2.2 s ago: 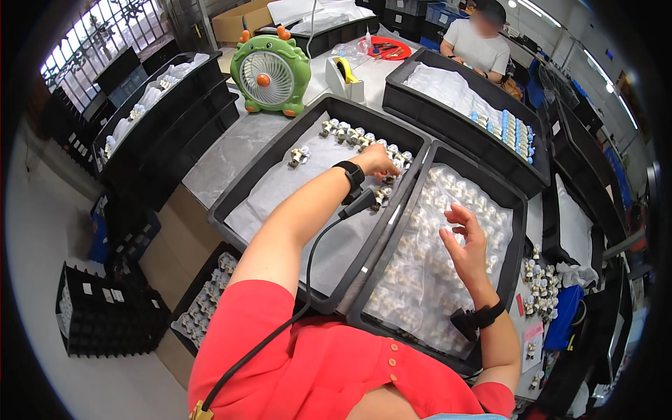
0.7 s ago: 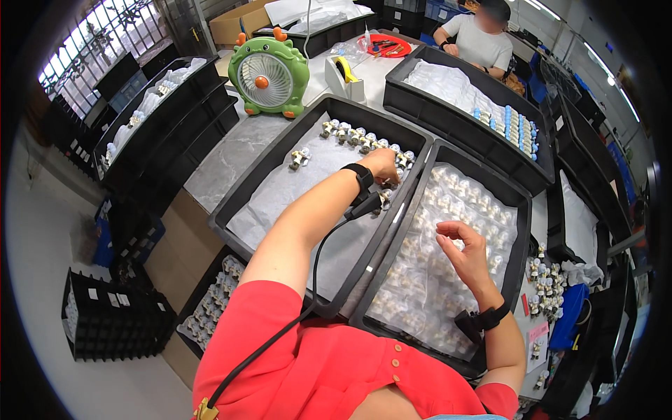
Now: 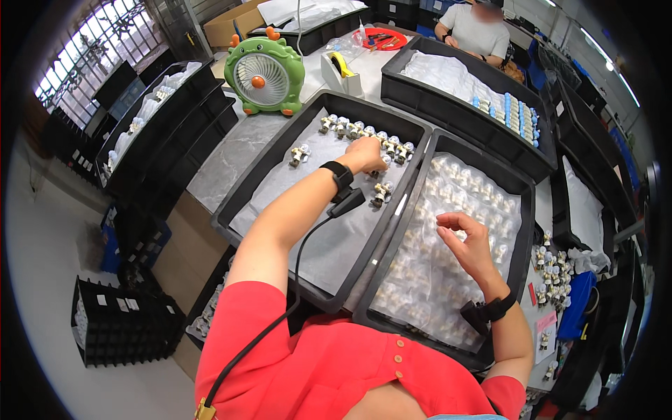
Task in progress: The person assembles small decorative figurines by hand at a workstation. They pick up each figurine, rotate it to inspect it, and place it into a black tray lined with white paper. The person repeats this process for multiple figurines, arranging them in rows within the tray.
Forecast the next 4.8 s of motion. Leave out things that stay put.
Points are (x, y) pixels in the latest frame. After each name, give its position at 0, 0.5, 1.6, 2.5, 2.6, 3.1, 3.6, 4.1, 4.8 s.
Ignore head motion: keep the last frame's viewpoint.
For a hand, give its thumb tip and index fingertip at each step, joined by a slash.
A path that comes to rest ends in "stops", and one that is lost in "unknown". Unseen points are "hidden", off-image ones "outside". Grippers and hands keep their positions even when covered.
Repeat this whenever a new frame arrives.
white and gold figurine: (380, 164) (364, 187) stops
white tissue paper sheet: (443, 252) (443, 252) (443, 252) (444, 249) (446, 252) (451, 244) (446, 234) (441, 231) (425, 212)
left hand: (381, 169)/(372, 163) (370, 186)/(358, 182) (452, 267)/(460, 250) (422, 269)/(430, 257) (424, 272)/(433, 257) (426, 255)/(436, 233) (430, 229)/(434, 213) (434, 232)/(440, 216) (436, 281)/(457, 265)
right hand: (442, 230)/(441, 220) (440, 230)/(440, 220) (487, 198)/(488, 189) (440, 260)/(445, 240) (443, 253)/(449, 239) (452, 224)/(457, 221) (464, 218)/(468, 209) (460, 223)/(463, 203) (452, 221)/(445, 199)

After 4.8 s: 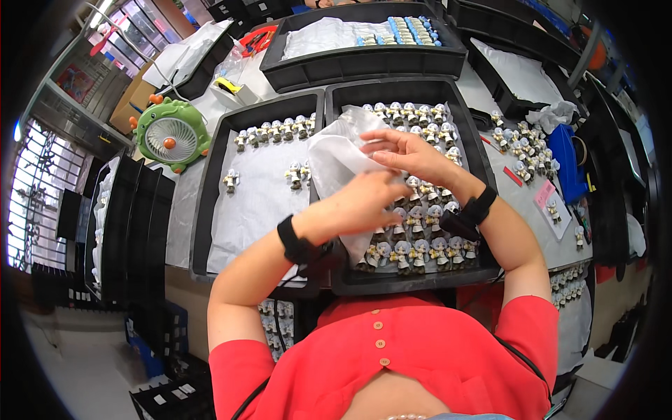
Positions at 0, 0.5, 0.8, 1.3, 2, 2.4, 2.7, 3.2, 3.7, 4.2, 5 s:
white tissue paper sheet: (344, 163) (335, 156) (329, 137) stops
white and gold figurine: hidden (403, 165) (403, 165) (403, 165) (397, 180) (378, 174) (368, 172) stops
left hand: (397, 218)/(409, 192) (362, 170)/(366, 140) (383, 221)/(398, 185) (378, 201)/(379, 175) (375, 183)/(376, 166) (374, 180)/(372, 153) (358, 172)/(361, 148) (344, 163)/(362, 145) unknown
right hand: (376, 156)/(362, 140) (401, 136)/(400, 130) (392, 161)/(392, 152) (395, 183)/(391, 165) (400, 187)/(389, 168) (378, 182)/(365, 150) (372, 199)/(356, 143) (373, 197)/(360, 141) (371, 196)/(359, 139) stops

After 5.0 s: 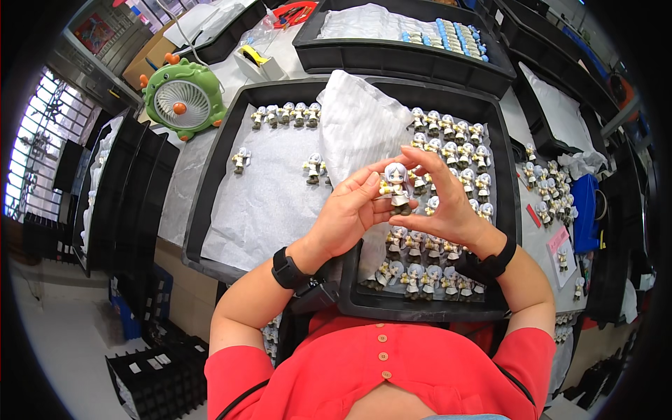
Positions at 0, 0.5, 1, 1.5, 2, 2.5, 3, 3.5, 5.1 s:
white and gold figurine: (397, 187) (395, 192) (288, 130) (303, 155) (298, 163) stops
white and gold figurine: hidden hidden hidden hidden (417, 175) (417, 175) (403, 180) (400, 185) (397, 184)
left hand: (376, 171)/(402, 160) (404, 199)/(404, 166) (296, 128)/(289, 118) (304, 157)/(295, 147) (303, 158)/(293, 149) (374, 173)/(387, 147) (398, 190)/(391, 150) (404, 204)/(394, 160) (399, 192)/(389, 163)
right hand: (398, 219)/(404, 148) (393, 222)/(394, 158) (403, 202)/(411, 135) (410, 193)/(411, 139) (426, 171)/(428, 132) (422, 192)/(409, 155) (403, 208)/(410, 139) (395, 216)/(411, 140) (395, 215)/(411, 139)

